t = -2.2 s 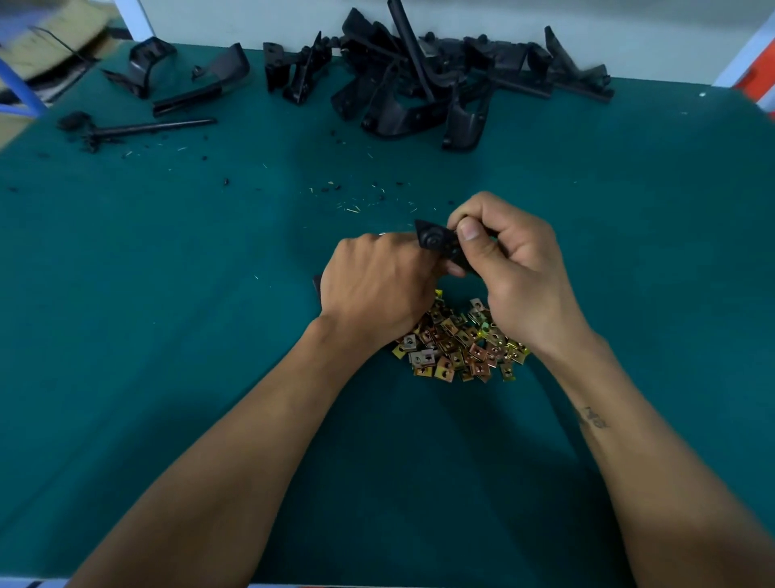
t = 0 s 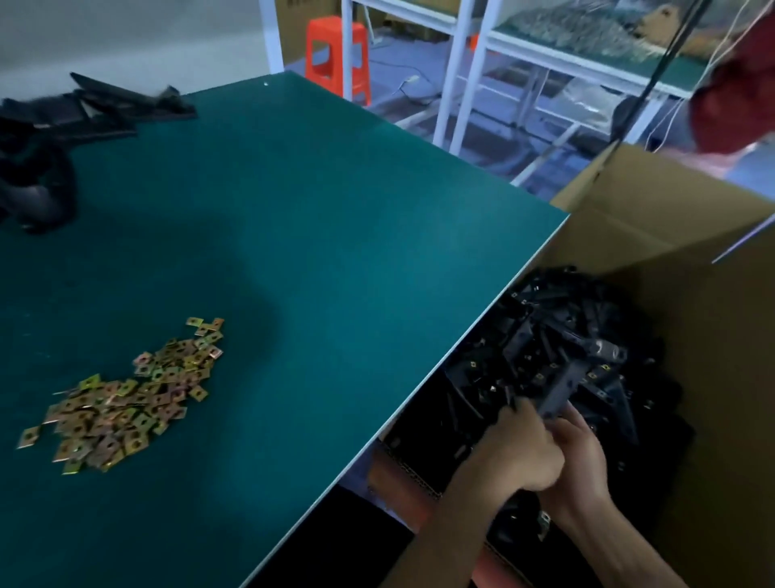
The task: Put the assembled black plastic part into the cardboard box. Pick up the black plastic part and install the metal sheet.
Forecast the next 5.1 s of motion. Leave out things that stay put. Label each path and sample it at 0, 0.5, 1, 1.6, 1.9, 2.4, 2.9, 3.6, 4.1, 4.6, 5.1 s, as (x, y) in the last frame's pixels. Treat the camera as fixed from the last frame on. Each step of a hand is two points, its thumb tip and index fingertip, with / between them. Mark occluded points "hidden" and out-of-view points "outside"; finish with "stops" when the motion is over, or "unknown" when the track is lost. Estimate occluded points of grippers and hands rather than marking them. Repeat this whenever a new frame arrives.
black plastic bracket: (41, 190) (41, 190) (41, 190) (30, 173) (59, 185) outside outside outside outside outside (5, 344)
small brass metal clip: hidden hidden hidden hidden hidden hidden hidden hidden (16, 287) (19, 298) (15, 311)

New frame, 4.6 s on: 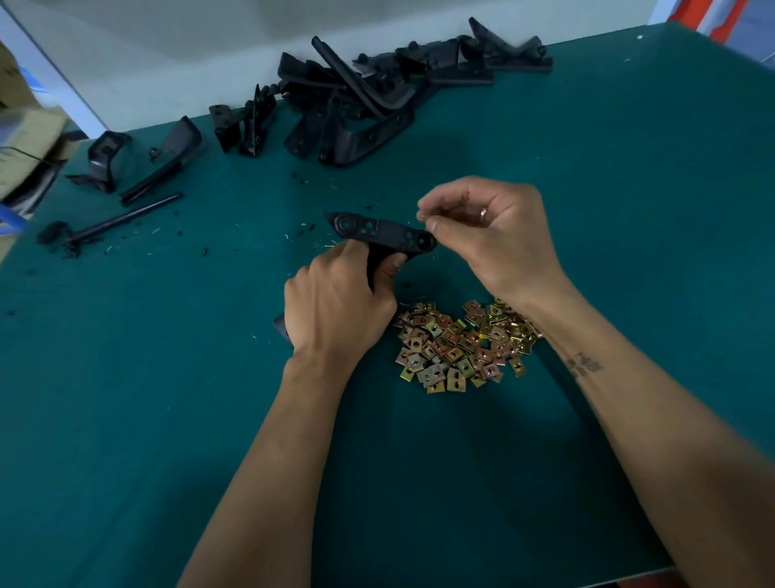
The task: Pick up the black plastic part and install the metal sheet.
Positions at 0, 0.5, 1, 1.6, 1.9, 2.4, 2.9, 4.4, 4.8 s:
black plastic bracket: (379, 242) (385, 248) (390, 250) (362, 245) (340, 225) (349, 231) (363, 236) (381, 242) (392, 246)
small brass metal clip: (423, 217) (417, 227) (397, 222) (375, 217) (364, 214) (376, 220) (391, 226) hidden hidden
left hand: (396, 252)/(364, 267) (398, 257)/(369, 273) (402, 254)/(372, 273) (361, 262)/(348, 279) (345, 229)/(325, 258) (357, 233)/(336, 262) (368, 238)/(346, 261) (389, 255)/(366, 272) (401, 254)/(375, 276)
right hand: (430, 221)/(422, 207) (429, 227)/(411, 221) (442, 231)/(410, 219) (402, 239)/(378, 219) (406, 252)/(399, 182) (401, 300)/(402, 300) (418, 289)/(405, 289) (407, 213)/(409, 202) (407, 214)/(405, 200)

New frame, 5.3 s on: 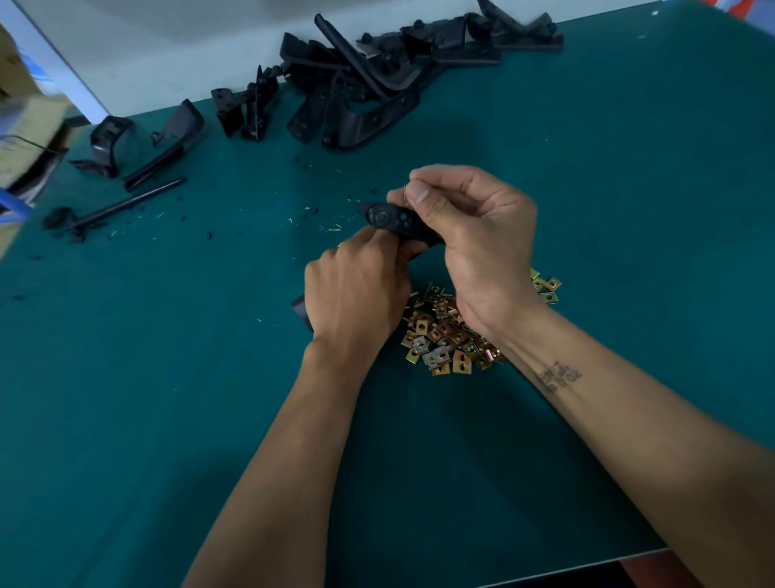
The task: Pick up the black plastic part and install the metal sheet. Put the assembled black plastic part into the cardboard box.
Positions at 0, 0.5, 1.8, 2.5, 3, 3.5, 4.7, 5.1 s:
black plastic bracket: (398, 227) (397, 228) (388, 226) (364, 214) (494, 188) outside outside hidden
small brass metal clip: hidden hidden hidden (371, 206) (556, 108) outside hidden hidden
left hand: (407, 237)/(382, 261) (396, 244)/(379, 266) (379, 253)/(377, 267) (370, 229)/(358, 240) (396, 208)/(396, 246) outside outside (609, 234)/(642, 251)
right hand: (410, 196)/(414, 185) (406, 201)/(407, 190) (398, 217)/(395, 212) (400, 212)/(382, 178) (578, 138)/(571, 92) outside outside outside

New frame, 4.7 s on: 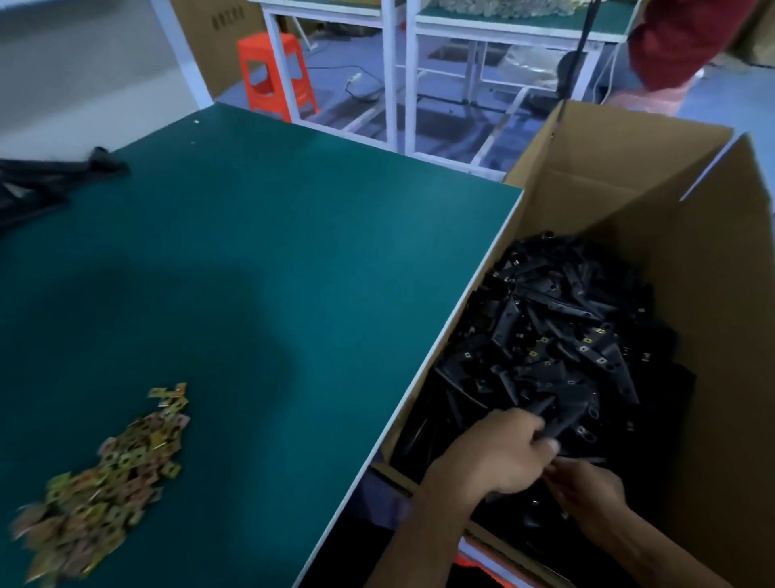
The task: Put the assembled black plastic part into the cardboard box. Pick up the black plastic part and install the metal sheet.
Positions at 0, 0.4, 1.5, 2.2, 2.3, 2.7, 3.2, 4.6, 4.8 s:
left hand: (554, 436)/(540, 416) (115, 368)/(143, 367) outside outside outside outside outside outside outside
right hand: (545, 467)/(542, 467) (494, 290)/(482, 291) outside outside (38, 486)/(44, 473) (59, 472)/(34, 490) (12, 490)/(0, 504) (38, 488)/(5, 497) outside

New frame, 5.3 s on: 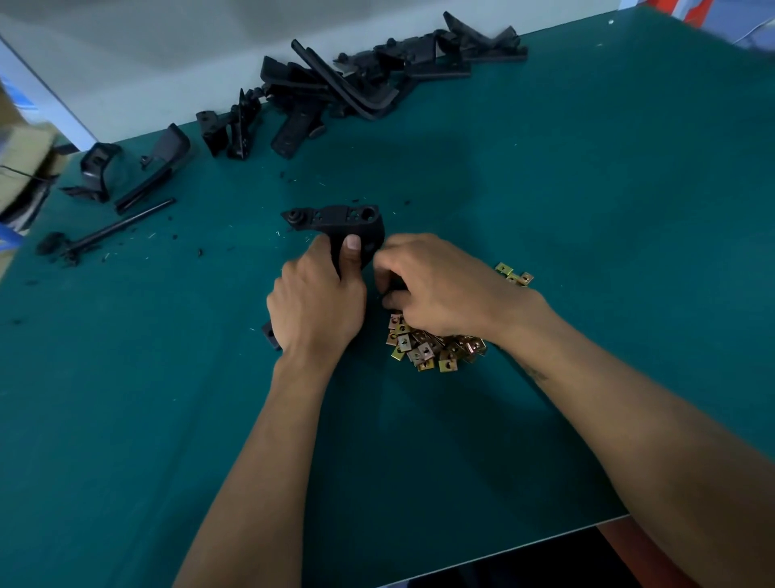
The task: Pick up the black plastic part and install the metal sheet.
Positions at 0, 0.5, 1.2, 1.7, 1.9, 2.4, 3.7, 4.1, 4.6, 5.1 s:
black plastic bracket: (343, 230) (342, 231) (341, 228) (324, 221) (324, 221) (333, 225) (378, 243) (367, 240) (355, 236) (353, 236)
small brass metal clip: hidden hidden (371, 276) (382, 247) (386, 234) (398, 200) (394, 214) (393, 213) (384, 213) (375, 212)
left hand: (348, 234)/(332, 272) (347, 235)/(333, 271) (347, 234)/(332, 272) (323, 230)/(321, 264) (323, 229)/(320, 263) (331, 233)/(323, 268) (376, 253)/(359, 270) (364, 250)/(349, 266) (354, 243)/(342, 258) (351, 245)/(341, 256)
right hand: (384, 299)/(386, 293) (390, 268)/(388, 269) (409, 249)/(405, 246) (367, 281)/(370, 272) (376, 281)/(378, 276) (408, 207)/(388, 196) (392, 227)/(397, 212) (391, 224)/(397, 213) (383, 215)/(391, 211) (381, 220)/(388, 217)

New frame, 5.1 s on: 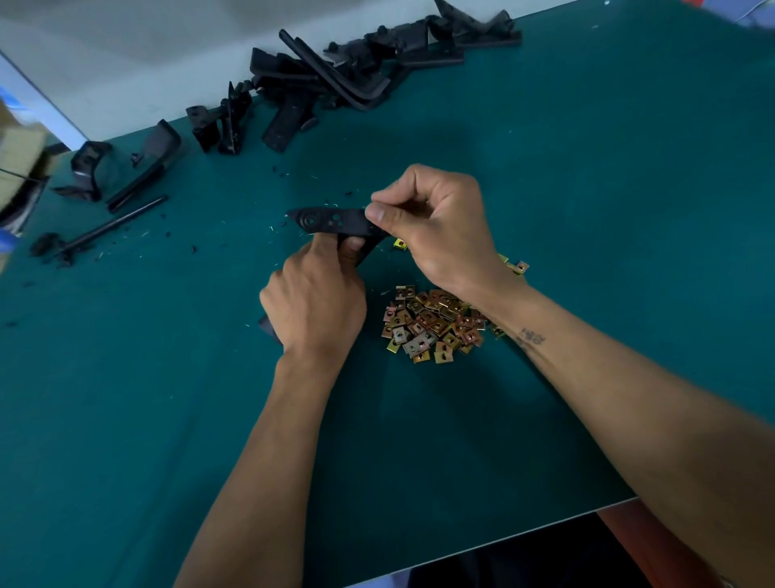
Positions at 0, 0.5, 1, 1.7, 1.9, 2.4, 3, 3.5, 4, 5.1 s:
black plastic bracket: (345, 229) (337, 217) (344, 220) (363, 230) (358, 232) (368, 235) (364, 234) (365, 236) (363, 234) (368, 239)
small brass metal clip: (366, 204) (358, 204) (364, 208) (389, 224) hidden hidden hidden hidden hidden hidden
small yellow metal clip: (400, 244) (400, 244) (396, 248) (390, 186) (359, 204) (363, 207) (358, 207) (357, 211) (356, 208) (363, 217)
left hand: (343, 238)/(334, 250) (339, 222)/(326, 248) (346, 224)/(333, 248) (362, 239)/(348, 253) (361, 246)/(348, 261) (372, 249)/(356, 270) (369, 248)/(354, 268) (371, 249)/(357, 266) (370, 250)/(355, 268) (366, 248)/(351, 272)
right hand: (372, 212)/(379, 209) (409, 208)/(403, 196) (405, 247)/(399, 245) (391, 194)/(385, 187) (366, 211)/(357, 200) (375, 197)/(364, 197) (367, 205)/(361, 201) (366, 207)/(359, 204) (366, 208)/(362, 203) (368, 213)/(368, 212)

